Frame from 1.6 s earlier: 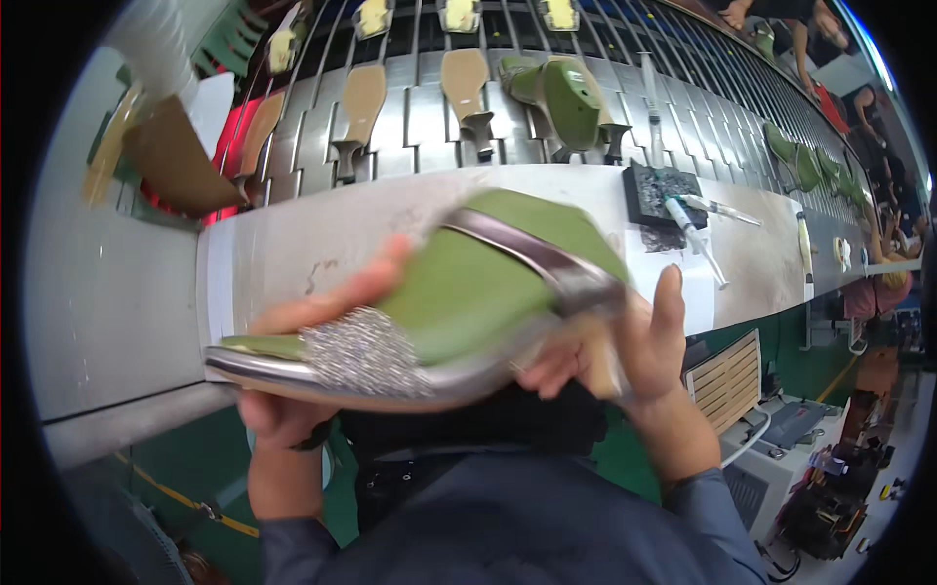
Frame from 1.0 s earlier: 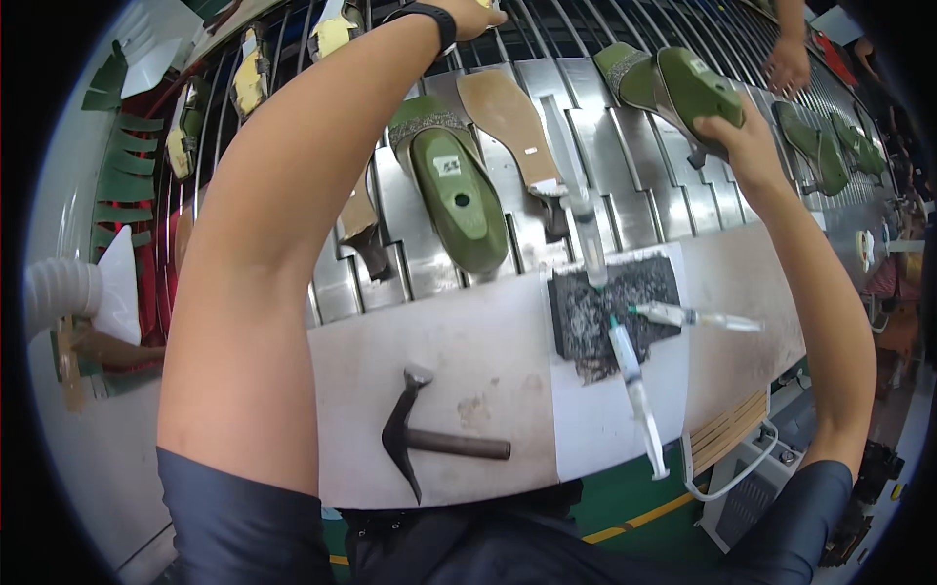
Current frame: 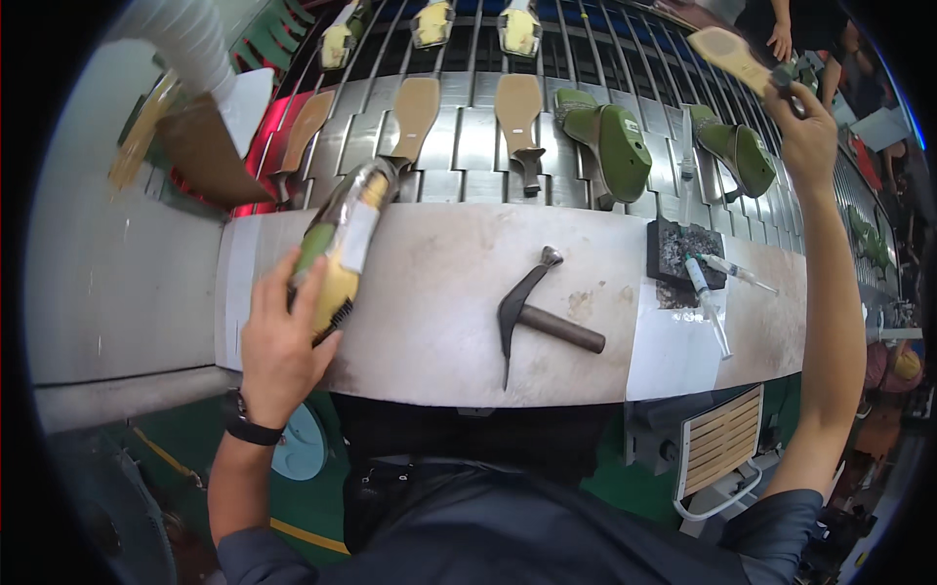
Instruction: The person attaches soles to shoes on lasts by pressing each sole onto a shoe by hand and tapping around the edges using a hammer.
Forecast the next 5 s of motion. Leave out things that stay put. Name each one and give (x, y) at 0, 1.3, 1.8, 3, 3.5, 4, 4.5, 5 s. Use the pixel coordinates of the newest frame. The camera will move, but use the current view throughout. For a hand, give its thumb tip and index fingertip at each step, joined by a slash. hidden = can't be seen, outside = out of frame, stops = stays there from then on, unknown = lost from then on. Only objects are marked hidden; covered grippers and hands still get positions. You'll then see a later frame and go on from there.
green last with silver glitter-strap upper: (344, 249) (344, 340) (333, 351) (195, 485) (214, 448) (217, 416) (282, 416) (285, 397)
tan sole with metallic heel: (744, 64) (452, 274) (474, 346) (394, 416) (358, 425) (380, 415) (431, 351) (434, 318)
left hand: (322, 322)/(312, 243) (423, 421)/(438, 417) (418, 418)/(434, 417) (193, 487)/(308, 318) (304, 515)/(316, 345) (247, 432)/(316, 295) (228, 305)/(343, 227) (287, 345)/(330, 187)
right hand: (769, 87)/(768, 80) (453, 301)/(464, 339) (530, 424)/(524, 415) (374, 454)/(370, 449) (358, 453)/(344, 447) (371, 436)/(356, 420) (398, 378)/(391, 343) (399, 335)/(376, 328)

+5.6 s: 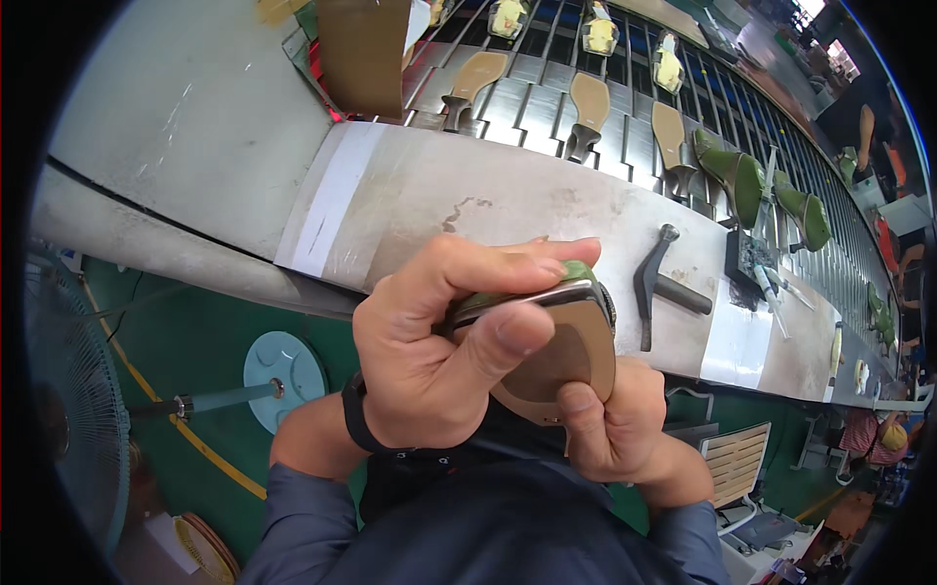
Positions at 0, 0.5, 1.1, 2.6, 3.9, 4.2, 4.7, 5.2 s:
green last with silver glitter-strap upper: (556, 284) (506, 276) (528, 232) (536, 235) (526, 242) (529, 241) (539, 240) (530, 238)
tan sole with metallic heel: (559, 363) (451, 333) (496, 300) (502, 314) (498, 322) (499, 322) (514, 316) (501, 307)
left hand: (521, 304)/(546, 264) (431, 225)/(432, 214) (440, 287)/(437, 269) (460, 263)/(469, 258) (500, 283)/(499, 267) (503, 287)/(500, 266) (488, 286)/(502, 255) (473, 285)/(476, 270)
right hand: (547, 383)/(552, 381) (481, 368)/(511, 361) (534, 300)/(548, 300) (536, 310)/(537, 302) (535, 314)/(530, 300) (532, 318)/(526, 305) (551, 319)/(553, 302) (543, 298)/(552, 285)

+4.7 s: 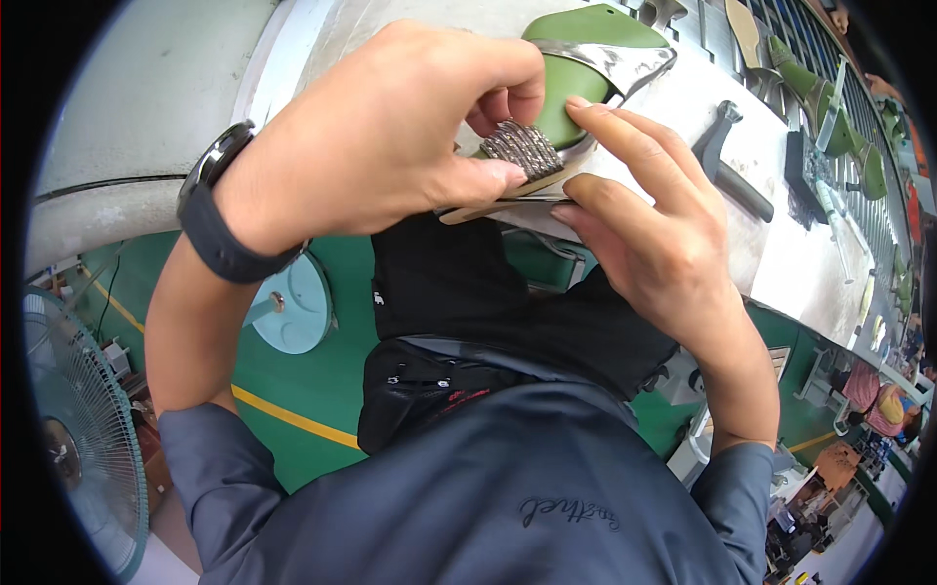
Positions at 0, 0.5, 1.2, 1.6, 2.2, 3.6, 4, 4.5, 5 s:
tan sole with metallic heel: (534, 202) (514, 188) (518, 189) (520, 198) (519, 209) (517, 215) (542, 213) (537, 211) (510, 202)
left hand: (494, 157)/(514, 110) (471, 157)/(475, 136) (474, 136)/(472, 113) (473, 135)/(471, 122) (491, 154)/(483, 139) (506, 147)/(490, 144) (502, 164)/(487, 140) stops
right hand: (587, 207)/(593, 183) (575, 176)/(592, 157) (573, 181)/(592, 161) (573, 190)/(583, 164) (556, 193)/(564, 172) (570, 203)/(554, 183) (585, 238)/(575, 194) (578, 210)/(582, 186) (544, 183)/(567, 166)

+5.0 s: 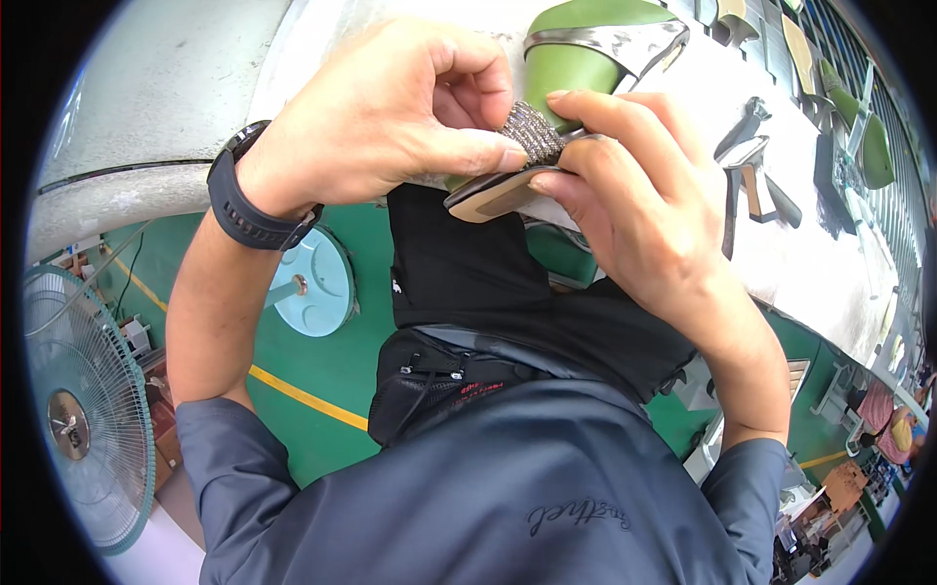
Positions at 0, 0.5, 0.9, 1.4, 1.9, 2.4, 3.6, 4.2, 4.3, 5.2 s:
green last with silver glitter-strap upper: (574, 76) (555, 72) (558, 72) (578, 73) (586, 65) (578, 73) (557, 142) (555, 124) (555, 120) (585, 118)
tan sole with metallic heel: (520, 192) (524, 185) (547, 162) (566, 160) (577, 160) (574, 156) (627, 176) (602, 170) (601, 166) (647, 143)
left hand: (508, 157)/(493, 126) (507, 149)/(488, 126) (504, 179)/(499, 130) (545, 170)/(555, 103) (542, 156)/(560, 112) (559, 159)/(562, 105) (642, 43)/(667, 6) outside/(637, 38) outside/(636, 38) outside
right hand: (557, 174)/(579, 155) (566, 161)/(586, 120) (574, 161)/(589, 122) (592, 158)/(615, 127) (588, 154)/(619, 128) (601, 161)/(625, 129) (678, 166)/(723, 45) (635, 142)/(645, 56) (631, 138)/(642, 56) (658, 14)/(705, 26)

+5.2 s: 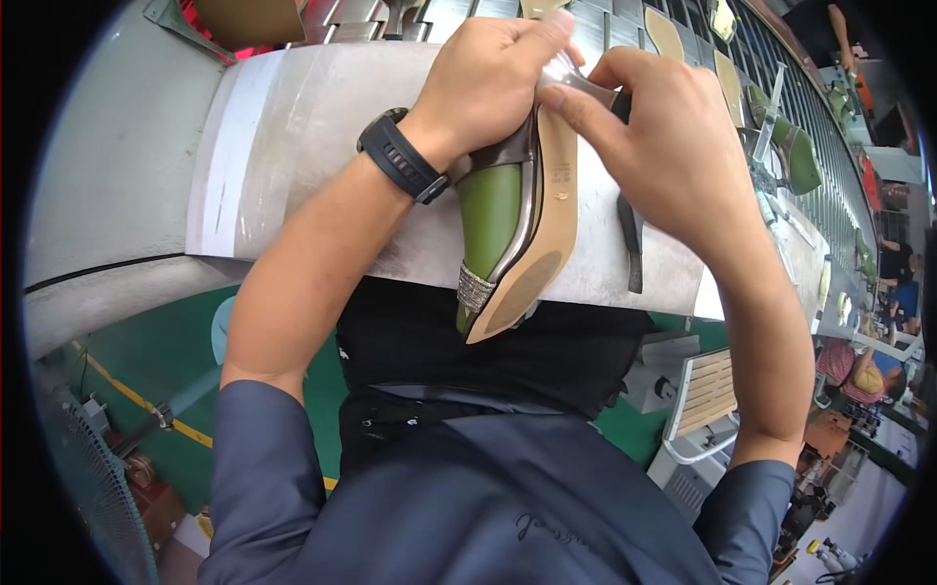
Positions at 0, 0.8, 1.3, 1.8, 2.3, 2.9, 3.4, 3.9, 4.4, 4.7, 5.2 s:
green last with silver glitter-strap upper: (495, 197) (502, 201) (500, 201) (485, 158) (496, 173) (462, 172) (484, 170) (509, 167) (539, 146) (555, 143) (574, 143)
tan sole with metallic heel: (552, 212) (555, 227) (559, 201) (503, 201) (476, 232) (473, 250) (509, 231) (506, 238) (568, 169) (583, 149) (599, 125)
dark cobbler's hammer: (630, 227) (630, 227) (630, 227) (630, 227) (630, 227) (630, 227) (631, 218) (633, 211) (633, 205) (660, 219) (707, 182)
left hand: (574, 38)/(571, 60) (590, 37)/(580, 72) (591, 37)/(578, 70) (455, 241)/(406, 133) (471, 272)/(455, 178) (489, 287)/(480, 203) (503, 318)/(493, 203) (489, 229)/(478, 185) (556, 182)/(542, 66) (576, 171)/(598, 65) (563, 183)/(608, 78)
right hand: (558, 93)/(604, 90) (538, 122)/(546, 111) (526, 200)/(539, 152) (538, 187)/(564, 112) (520, 217)/(532, 156) (501, 255)/(496, 165) (524, 238)/(512, 149) (536, 210)/(534, 128) (666, 231)/(655, 179) (652, 202)/(648, 153) (671, 162)/(642, 143)

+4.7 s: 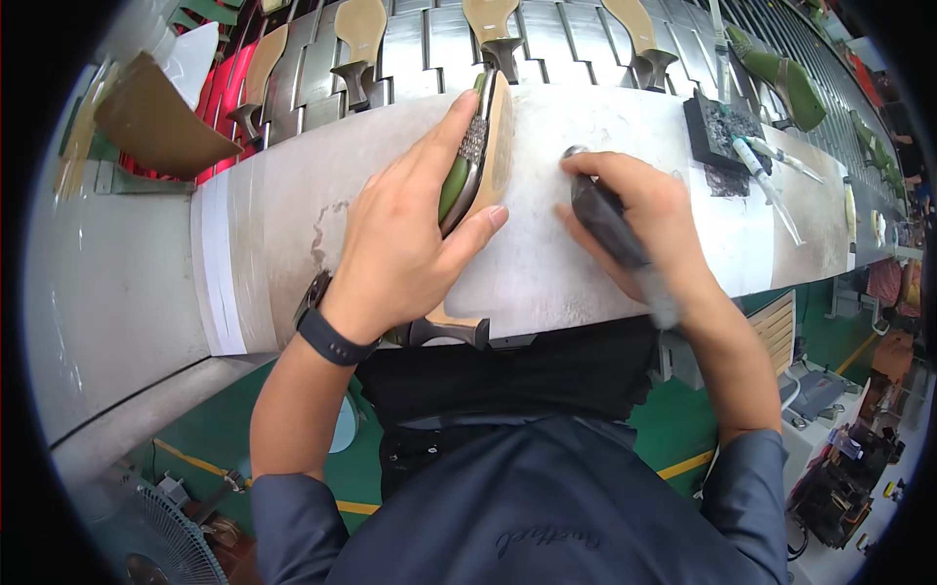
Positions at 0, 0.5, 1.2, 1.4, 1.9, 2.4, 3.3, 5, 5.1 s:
green last with silver glitter-strap upper: (454, 190) (471, 183) (469, 183) (469, 190) (468, 181) (440, 188) (465, 179) (413, 277) (413, 277)
tan sole with metallic heel: (486, 183) (496, 149) (492, 173) (489, 188) (483, 183) (466, 216) (491, 184) (476, 287) (475, 287)
dark cobbler's hammer: (608, 222) (611, 150) (528, 17) (527, 106) (511, 321) (483, 317) (582, 18) (562, 433) (557, 433)
left hand: (491, 206)/(468, 86) (483, 222)/(482, 96) (480, 228)/(453, 95) (480, 228)/(449, 96) (479, 236)/(444, 99) (431, 211)/(422, 156) (484, 205)/(463, 107) (508, 349)/(458, 339) (505, 348)/(458, 341)
right hand: (597, 203)/(574, 151) (559, 176)/(540, 155) (543, 45)/(525, 54) (532, 158)/(524, 131) (475, 309)/(470, 258) (462, 329)/(461, 276) (517, 40)/(510, 47) (559, 413)/(546, 382) (556, 422)/(542, 390)

